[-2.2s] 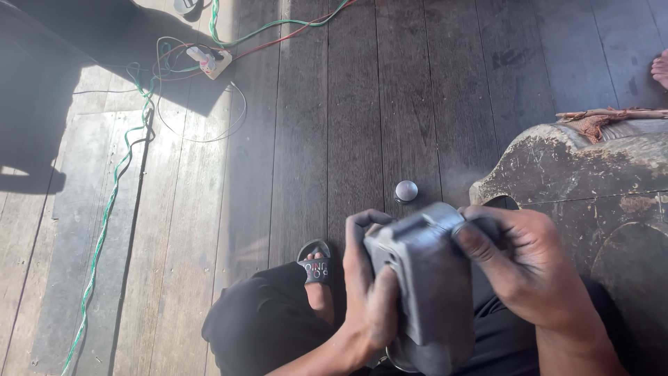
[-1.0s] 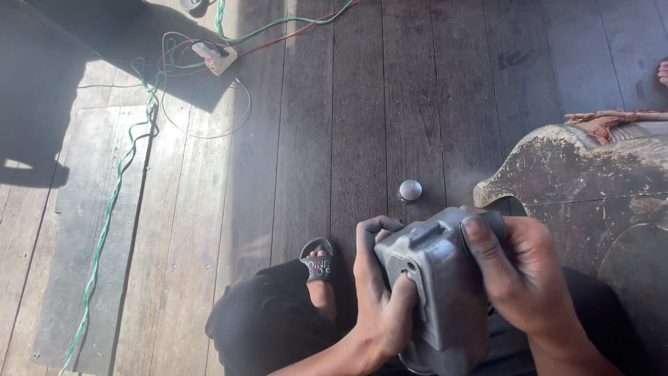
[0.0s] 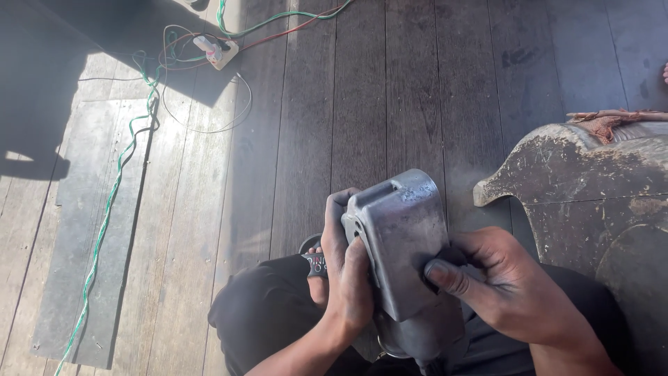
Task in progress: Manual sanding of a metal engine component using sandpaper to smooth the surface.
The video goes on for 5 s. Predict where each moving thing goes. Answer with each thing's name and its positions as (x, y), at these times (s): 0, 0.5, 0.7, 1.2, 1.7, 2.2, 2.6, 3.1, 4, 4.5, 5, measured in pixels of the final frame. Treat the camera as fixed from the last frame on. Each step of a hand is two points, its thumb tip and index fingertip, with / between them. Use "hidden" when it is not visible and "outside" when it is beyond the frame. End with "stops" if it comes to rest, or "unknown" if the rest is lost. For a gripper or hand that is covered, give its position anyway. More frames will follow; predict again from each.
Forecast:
gray metal engine component: (405, 263) (432, 281) (417, 273) (424, 282) (390, 265) (435, 289) (363, 251) (416, 277) (434, 285) (447, 291) (451, 296)
small folded sandpaper piece: (447, 261) (490, 228) (465, 266) (485, 275) (449, 320) (510, 227) (434, 321) (474, 270) (468, 230) (453, 278) (473, 254)
left hand: (371, 245)/(373, 204) (398, 264)/(392, 212) (388, 263)/(377, 202) (393, 273)/(384, 205) (345, 235)/(368, 208) (416, 279)/(401, 218) (326, 227)/(348, 187) (390, 273)/(375, 205) (400, 239)/(417, 226) (413, 252)/(424, 234) (418, 256)/(425, 234)
right hand: (435, 273)/(439, 290) (473, 241)/(466, 266) (453, 283)/(435, 261) (466, 297)/(451, 277) (446, 344)/(436, 319) (484, 245)/(512, 273) (422, 351)/(424, 316) (459, 295)/(444, 250) (441, 250)/(507, 187) (441, 293)/(479, 210) (454, 280)/(495, 187)

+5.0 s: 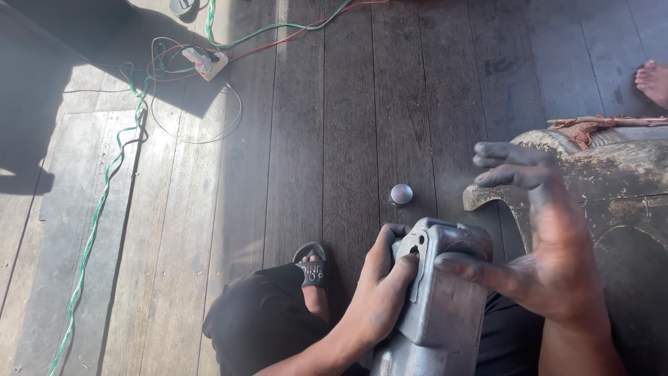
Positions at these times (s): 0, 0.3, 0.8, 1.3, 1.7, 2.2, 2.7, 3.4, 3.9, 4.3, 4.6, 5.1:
small folded sandpaper piece: (459, 256) (466, 266) (456, 307) (448, 320) (458, 304) (436, 328) (456, 307) (439, 334) (475, 275) (457, 299) (473, 283) (456, 310)
left hand: (408, 260)/(415, 239) (414, 266)/(417, 239) (420, 277)/(421, 240) (413, 276)/(417, 236) (415, 281)/(416, 236) (419, 280)/(415, 233) (411, 276)/(413, 234) (402, 271)/(410, 235) (402, 268)/(404, 230) (401, 267)/(401, 227) (406, 275)/(405, 228) (408, 274)/(400, 225)
right hand: (442, 282)/(477, 191) (442, 295)/(468, 201) (437, 323)/(445, 220) (430, 333)/(438, 229) (436, 323)/(451, 217) (423, 343)/(429, 217) (442, 337)/(442, 209) (431, 350)/(434, 203) (456, 306)/(475, 171) (442, 321)/(452, 181) (454, 314)/(460, 172) (447, 309)/(449, 187)

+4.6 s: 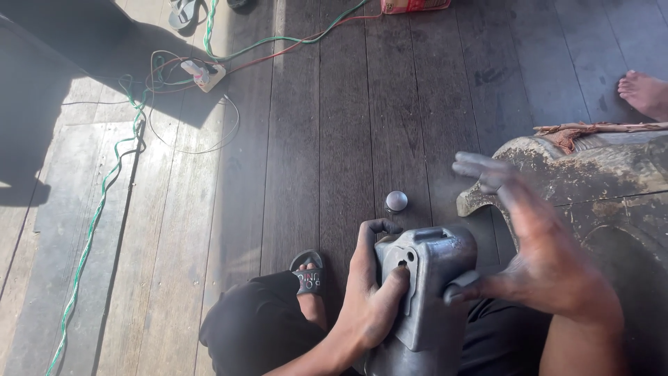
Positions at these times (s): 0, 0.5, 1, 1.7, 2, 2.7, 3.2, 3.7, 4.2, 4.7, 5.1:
small folded sandpaper piece: (461, 282) (446, 308) (461, 299) (438, 344) (443, 330) (453, 294) (429, 333) (467, 270) (448, 315) (446, 324) (469, 260)
left hand: (398, 276)/(396, 230) (400, 275)/(392, 227) (406, 283)/(394, 229) (411, 286)/(395, 229) (407, 282)/(394, 228) (405, 279)/(400, 231) (401, 275)/(395, 226) (400, 277)/(393, 222) (402, 280)/(390, 219) (400, 279)/(388, 217) (402, 281)/(395, 223)
right hand: (444, 313)/(447, 173) (437, 308)/(437, 189) (447, 318)/(441, 189) (435, 344)/(419, 216) (432, 335)/(417, 220) (450, 306)/(459, 174) (425, 332)/(416, 207) (447, 296)/(442, 203) (449, 326)/(425, 228) (443, 323)/(418, 227) (443, 297)/(424, 230)

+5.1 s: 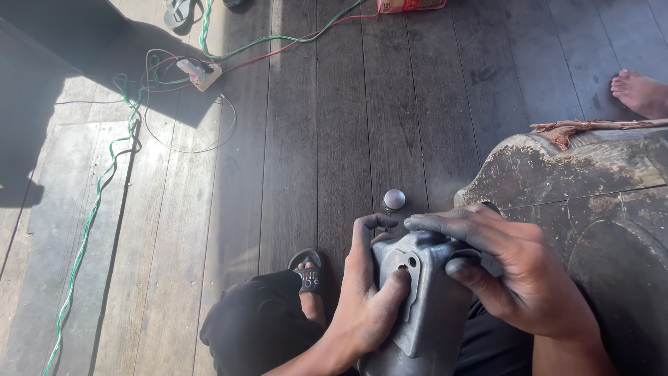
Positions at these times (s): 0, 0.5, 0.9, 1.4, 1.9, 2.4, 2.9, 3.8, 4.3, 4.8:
gray metal engine component: (424, 299) (426, 303) (427, 307) (415, 286) (412, 285) (411, 288) (414, 292) (413, 290) stops
small folded sandpaper piece: (466, 258) (465, 289) (477, 252) (478, 284) (468, 296) (487, 254) (446, 308) (436, 294) (454, 230) (435, 271)
left hand: (399, 280)/(392, 222) (401, 285)/(396, 224) (407, 288)/(397, 227) (413, 296)/(368, 215) (408, 299)/(361, 214) (403, 295)/(362, 212) (393, 290)/(368, 209) (382, 257)/(381, 212) (378, 248)/(382, 216) (381, 239)/(391, 222)
right hand: (440, 295)/(421, 228) (447, 307)/(426, 230) (461, 269)/(436, 236) (457, 286)/(418, 232) (451, 310)/(419, 243) (459, 268)/(422, 241) (435, 314)/(419, 233) (422, 306)/(410, 214) (428, 251)/(405, 206) (424, 290)/(402, 205)

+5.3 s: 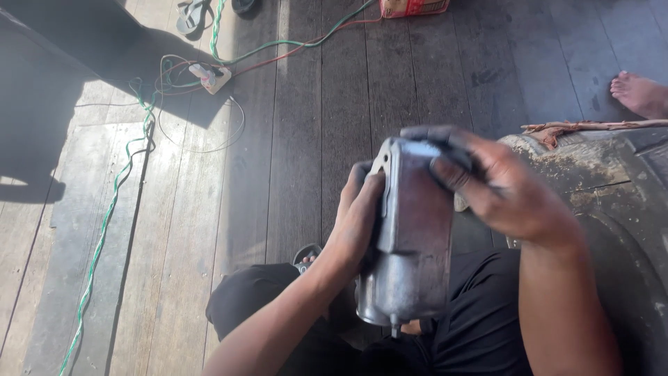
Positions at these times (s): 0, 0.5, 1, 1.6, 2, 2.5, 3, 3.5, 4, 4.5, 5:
gray metal engine component: (409, 232) (406, 240) (413, 244) (414, 245) (412, 245) (413, 245) (410, 243) (412, 242) (413, 247) (411, 239) (415, 246)
small folded sandpaper piece: (455, 161) (446, 172) (440, 207) (444, 216) (446, 219) (445, 231) (441, 205) (433, 216) (462, 170) (431, 241) (467, 165)
left hand: (378, 176)/(392, 173) (376, 188)/(395, 192) (379, 194)/(385, 179) (382, 198)/(391, 180) (383, 200)/(391, 182) (382, 198)/(390, 181) (383, 195)/(388, 181) (387, 195)/(391, 182) (389, 198)/(397, 183) (383, 193)/(389, 178) (391, 203)/(394, 181)
right hand: (434, 178)/(404, 143) (426, 190)/(404, 158) (433, 227)/(411, 155) (439, 241)/(413, 155) (437, 232)/(413, 158) (435, 249)/(411, 157) (423, 230)/(409, 154) (422, 242)/(407, 151) (440, 179)/(417, 161) (421, 267)/(405, 154) (443, 178)/(418, 163)

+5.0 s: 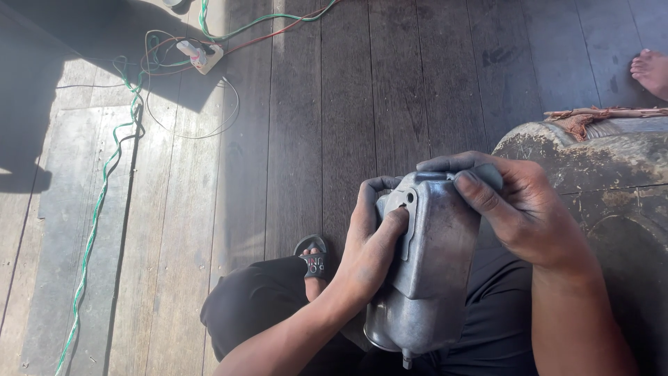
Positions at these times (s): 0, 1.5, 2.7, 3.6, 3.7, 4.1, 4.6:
gray metal engine component: (425, 261) (430, 240) (425, 237) (418, 221) (413, 220) (419, 223) (406, 215)
small folded sandpaper piece: (484, 176) (479, 173) (491, 187) (492, 185) (490, 183) (489, 184) (484, 205)
left hand: (398, 215)/(401, 188) (419, 239)/(386, 177) (415, 245)/(377, 172) (440, 257)/(353, 176) (436, 253)/(349, 173) (439, 254)/(358, 177) (426, 246)/(342, 165)
right hand: (457, 190)/(429, 173) (456, 176)/(425, 175) (474, 184)/(441, 171) (487, 182)/(457, 193) (484, 187)/(455, 182) (483, 184)/(457, 189) (473, 219)/(450, 174)

